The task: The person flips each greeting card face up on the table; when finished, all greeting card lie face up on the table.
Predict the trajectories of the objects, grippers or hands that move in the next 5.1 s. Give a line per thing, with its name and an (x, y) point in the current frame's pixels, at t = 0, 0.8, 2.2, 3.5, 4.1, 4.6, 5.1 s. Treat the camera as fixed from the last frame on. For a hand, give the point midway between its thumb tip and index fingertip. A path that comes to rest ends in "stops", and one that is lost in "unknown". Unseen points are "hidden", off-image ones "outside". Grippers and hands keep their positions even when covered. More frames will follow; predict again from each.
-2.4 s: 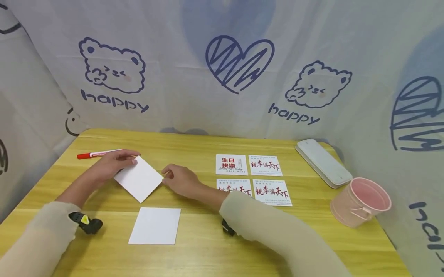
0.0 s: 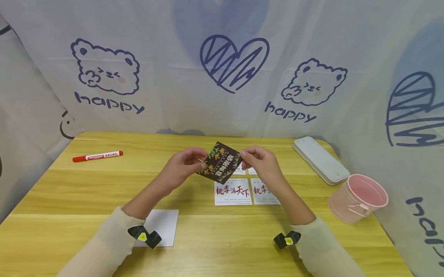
dark floral greeting card with white back: (221, 162) (217, 147) (212, 177) (194, 166) stops
left hand: (206, 159) (200, 150) (195, 159) (185, 153) (166, 168) (151, 204) (151, 207)
right hand: (238, 154) (232, 153) (220, 156) (205, 154) (189, 175) (172, 208) (173, 210)

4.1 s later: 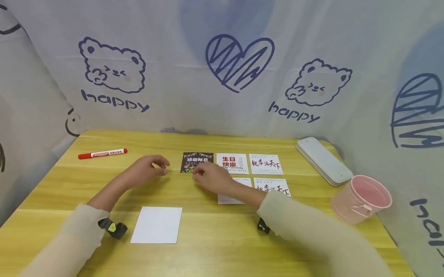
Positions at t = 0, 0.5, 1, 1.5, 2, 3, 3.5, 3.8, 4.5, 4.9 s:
white greeting card with red calligraphy: (157, 225) (157, 225) (158, 223) (160, 222) (161, 222) (191, 188) (213, 181) (213, 187) (223, 176) (221, 171)
left hand: (170, 167) (155, 201) (155, 205) (156, 204) (156, 204) (181, 173) (200, 166) (202, 169) (215, 169) (204, 159)
right hand: (192, 174) (176, 206) (177, 208) (177, 206) (178, 206) (207, 175) (228, 168) (230, 176) (235, 163) (238, 158)

